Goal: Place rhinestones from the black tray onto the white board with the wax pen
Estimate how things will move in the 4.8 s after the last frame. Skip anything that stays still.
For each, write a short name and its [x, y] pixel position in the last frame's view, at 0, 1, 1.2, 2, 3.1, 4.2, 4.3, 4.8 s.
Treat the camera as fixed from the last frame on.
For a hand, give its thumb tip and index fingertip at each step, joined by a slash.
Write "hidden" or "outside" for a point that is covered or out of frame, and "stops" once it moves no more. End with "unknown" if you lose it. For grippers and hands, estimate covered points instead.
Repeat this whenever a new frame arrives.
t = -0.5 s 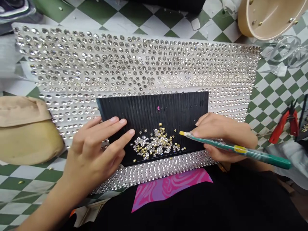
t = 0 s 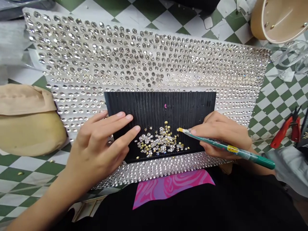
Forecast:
green wax pen with yellow tip: [226, 148] [240, 148] outside [302, 103] [240, 158] outside outside [286, 85]
left hand: [123, 136]/[137, 130] [122, 136]/[140, 127] [123, 136]/[143, 126] [159, 115]/[188, 111] [167, 117]/[178, 112] [164, 116]/[178, 111] [163, 116]/[179, 111] [162, 117]/[181, 113]
right hand: [196, 142]/[189, 138] [208, 144]/[199, 139] [273, 123]/[275, 110] [276, 87]/[269, 85] [205, 150]/[193, 153] [298, 82]/[297, 72] [295, 74]/[290, 67] [258, 75]/[253, 67]

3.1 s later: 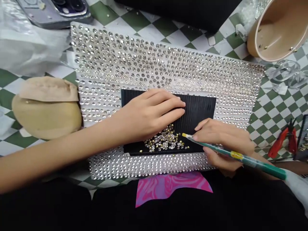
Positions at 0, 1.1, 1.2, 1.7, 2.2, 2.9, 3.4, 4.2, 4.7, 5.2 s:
green wax pen with yellow tip: [234, 155] outside outside [277, 96] [272, 96] [276, 97] [264, 99] stops
left hand: [171, 115]/[181, 112] [168, 115]/[181, 111] [167, 115]/[182, 112] [166, 116]/[184, 113] [169, 115]/[183, 113] [167, 115]/[185, 113] [167, 116]/[182, 114] [164, 115]/[181, 112] [163, 114]/[182, 113] [168, 114]/[183, 113]
right hand: [203, 148]/[193, 148] [285, 93]/[284, 85] [284, 87]/[279, 81] [252, 86]/[248, 79] [248, 86]/[246, 78] [253, 85]/[249, 79] [243, 88]/[239, 82] [246, 88]/[242, 81] stops

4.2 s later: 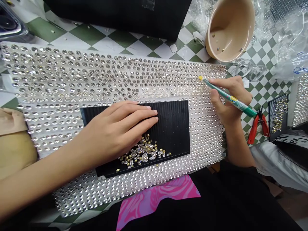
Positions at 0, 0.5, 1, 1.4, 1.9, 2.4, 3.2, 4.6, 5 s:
green wax pen with yellow tip: [228, 97] [227, 98] [228, 98] [223, 98] [228, 96] [256, 78] [245, 62] [248, 60] [257, 54]
right hand: [212, 88]/[207, 83] [211, 89]/[205, 84] [212, 89]/[206, 84] [209, 89]/[202, 86] [213, 88]/[210, 78] [224, 76]/[219, 73] [210, 71]/[208, 74] [215, 66]/[210, 73] [222, 64]/[216, 72]

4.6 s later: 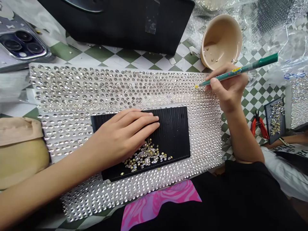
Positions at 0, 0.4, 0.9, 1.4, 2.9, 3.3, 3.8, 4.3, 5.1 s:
green wax pen with yellow tip: [237, 71] [244, 66] [249, 71] [237, 102] [232, 101] [233, 106] [233, 109] [234, 107] [236, 106]
left hand: [146, 130]/[157, 125] [145, 130]/[158, 126] [142, 131]/[159, 127] [143, 130]/[158, 126] [141, 133]/[159, 127] [140, 132]/[157, 126] [141, 131]/[158, 125] [140, 131]/[159, 126] [143, 130]/[157, 126]
right hand: [209, 77]/[206, 82] [214, 75]/[211, 81] [218, 83]/[215, 85] [208, 106]/[208, 99] [201, 103]/[199, 101] [198, 105]/[195, 105] [198, 106]/[196, 106] [205, 107]/[202, 109] [206, 106]/[203, 107]

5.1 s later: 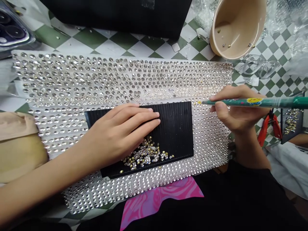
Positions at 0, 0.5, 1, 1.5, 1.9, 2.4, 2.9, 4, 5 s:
green wax pen with yellow tip: [254, 102] [207, 105] [203, 106] [205, 117] [210, 124] [241, 93] [240, 100] [242, 98] [245, 98]
left hand: [142, 127]/[158, 123] [141, 128]/[161, 121] [143, 126]/[160, 120] [143, 126]/[159, 121] [141, 127]/[159, 121] [139, 128]/[157, 122] [138, 130]/[158, 124] stops
right hand: [214, 101]/[211, 102] [199, 103]/[198, 107] [205, 102]/[197, 109] [194, 113]/[194, 119] [192, 125]/[188, 124] [223, 87]/[226, 78] [219, 91]/[218, 90] [221, 89]/[221, 86] [223, 89]/[221, 86]

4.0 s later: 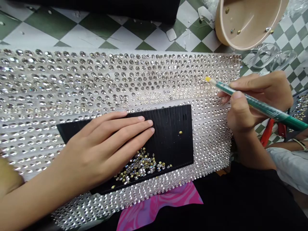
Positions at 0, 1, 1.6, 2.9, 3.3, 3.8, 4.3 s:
green wax pen with yellow tip: [256, 104] [259, 104] [258, 102] [223, 190] [206, 189] [201, 188] [259, 206]
left hand: [128, 141]/[154, 135] [129, 140]/[157, 133] [130, 141]/[158, 133] [139, 140]/[151, 132] [138, 141]/[154, 131] [138, 136]/[156, 129] [138, 135]/[156, 126]
right hand: [228, 92]/[229, 87] [232, 91]/[229, 87] [232, 90]/[229, 87] [183, 176]/[173, 179] [173, 176]/[162, 182] [174, 172]/[163, 182] [202, 167]/[192, 185]

